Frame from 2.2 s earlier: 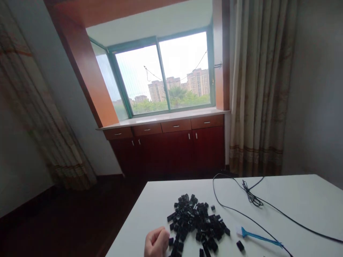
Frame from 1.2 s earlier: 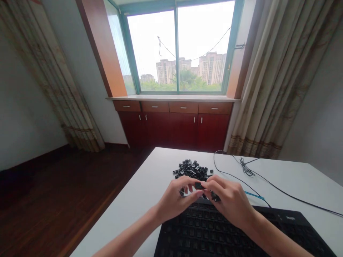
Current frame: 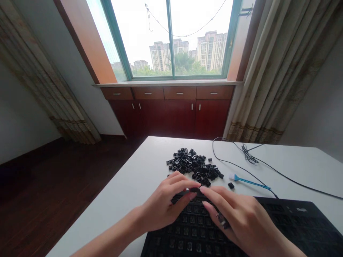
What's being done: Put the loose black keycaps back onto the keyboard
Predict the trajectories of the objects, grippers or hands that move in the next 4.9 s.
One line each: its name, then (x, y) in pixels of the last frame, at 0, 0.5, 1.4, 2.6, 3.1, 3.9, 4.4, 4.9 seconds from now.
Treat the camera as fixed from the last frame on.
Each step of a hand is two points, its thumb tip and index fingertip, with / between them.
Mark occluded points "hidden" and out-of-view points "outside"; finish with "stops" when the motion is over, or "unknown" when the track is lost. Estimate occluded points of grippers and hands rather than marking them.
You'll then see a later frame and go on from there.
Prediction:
handful of black keycaps: (223, 221) (225, 219) (221, 221) (221, 213) (225, 214) (222, 215) (264, 233) outside
black keycap: (195, 190) (198, 192) (196, 197) (198, 190) (200, 192) (200, 193) (236, 198) outside
left hand: (191, 194)/(201, 187) (192, 193)/(203, 185) (198, 202)/(201, 192) (194, 198)/(200, 187) (195, 198)/(201, 186) (194, 195)/(203, 182) (194, 195)/(198, 180) (196, 203)/(202, 198)
right hand: (212, 204)/(203, 191) (211, 208)/(203, 194) (211, 208)/(201, 198) (211, 203)/(203, 192) (210, 204)/(203, 193) (208, 207)/(205, 191) (250, 213)/(243, 206) outside

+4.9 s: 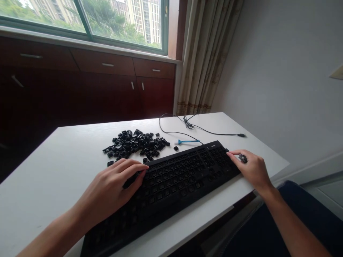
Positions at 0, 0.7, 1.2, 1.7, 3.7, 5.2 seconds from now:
handful of black keycaps: (243, 158) (241, 161) (240, 161) (262, 151) hidden (173, 159)
left hand: (143, 176)/(149, 169) (143, 177)/(149, 171) (142, 175)/(149, 171) (143, 176)/(149, 171) (141, 174)/(148, 171) (112, 173)/(105, 157)
right hand: (231, 155)/(232, 154) (231, 157)/(230, 155) (231, 157)/(230, 155) (249, 136)/(260, 152) unknown

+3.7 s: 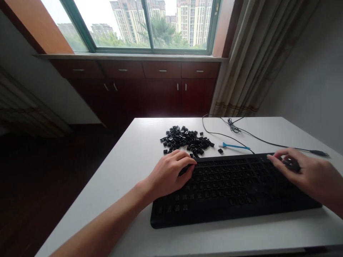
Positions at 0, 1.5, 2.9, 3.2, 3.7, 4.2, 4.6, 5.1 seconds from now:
wide black keycap: hidden hidden hidden (162, 142) (160, 142) (162, 141) (177, 148) (204, 160)
left hand: (192, 166)/(197, 164) (168, 158)/(163, 144) (166, 145)/(170, 137) (160, 144)/(168, 139) (166, 144)/(162, 142) (167, 144)/(167, 139) (188, 155)/(192, 155) (196, 168)/(205, 166)

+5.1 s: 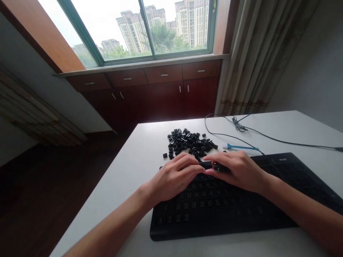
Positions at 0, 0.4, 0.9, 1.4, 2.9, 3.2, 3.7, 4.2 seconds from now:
handful of black keycaps: (220, 168) (219, 169) (221, 167) (222, 166) (219, 186) (217, 185) (179, 208) (180, 209)
wide black keycap: (206, 165) (205, 167) (205, 165) (189, 150) (201, 177) (201, 179) (166, 200) (167, 200)
left hand: (196, 174)/(206, 172) (197, 176)/(204, 177) (199, 172)/(202, 165) (190, 155)/(190, 148) (197, 184)/(204, 174) (185, 153)/(188, 150) (187, 162)/(190, 163) (188, 162)/(191, 163)
right hand: (210, 173)/(205, 161) (209, 174)/(204, 163) (212, 169)/(206, 161) (214, 168)/(207, 159) (220, 182)/(204, 178) (214, 184)/(200, 183) (177, 205)/(168, 206) (183, 206)/(165, 204)

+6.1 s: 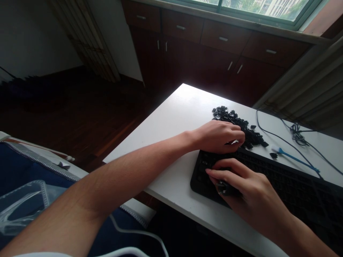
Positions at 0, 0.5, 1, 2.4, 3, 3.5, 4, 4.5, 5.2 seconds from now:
handful of black keycaps: (225, 188) (289, 197) hidden (232, 206) (228, 208) stops
left hand: (240, 143)/(239, 145) (240, 134)/(240, 135) (234, 115)/(232, 117) (220, 119)/(220, 117) (219, 121)/(219, 116) (220, 121)/(220, 117) (220, 119)/(219, 118) (217, 123)/(218, 118) (211, 122)/(214, 122)
right hand: (225, 186)/(208, 173) (239, 176)/(269, 198) unknown

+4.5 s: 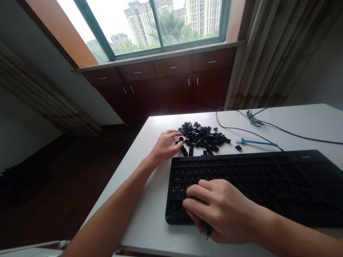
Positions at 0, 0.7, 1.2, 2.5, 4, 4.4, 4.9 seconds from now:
handful of black keycaps: (205, 228) (205, 228) (205, 227) hidden (235, 168) (237, 163) (242, 158)
small black keycap: hidden (175, 141) (180, 141) (190, 137) (215, 155) (214, 149) (219, 146)
left hand: (183, 141)/(184, 136) (177, 144)/(182, 141) (185, 142)/(184, 141) (193, 137)/(194, 138) (212, 148)/(211, 153) (213, 150)/(213, 147) (214, 154)/(213, 147)
right hand: (198, 215)/(195, 214) (199, 215)/(194, 214) (200, 217)/(197, 216) (194, 187)/(188, 188) (221, 161)/(218, 157) (224, 157)/(217, 149) (223, 153)/(217, 142)

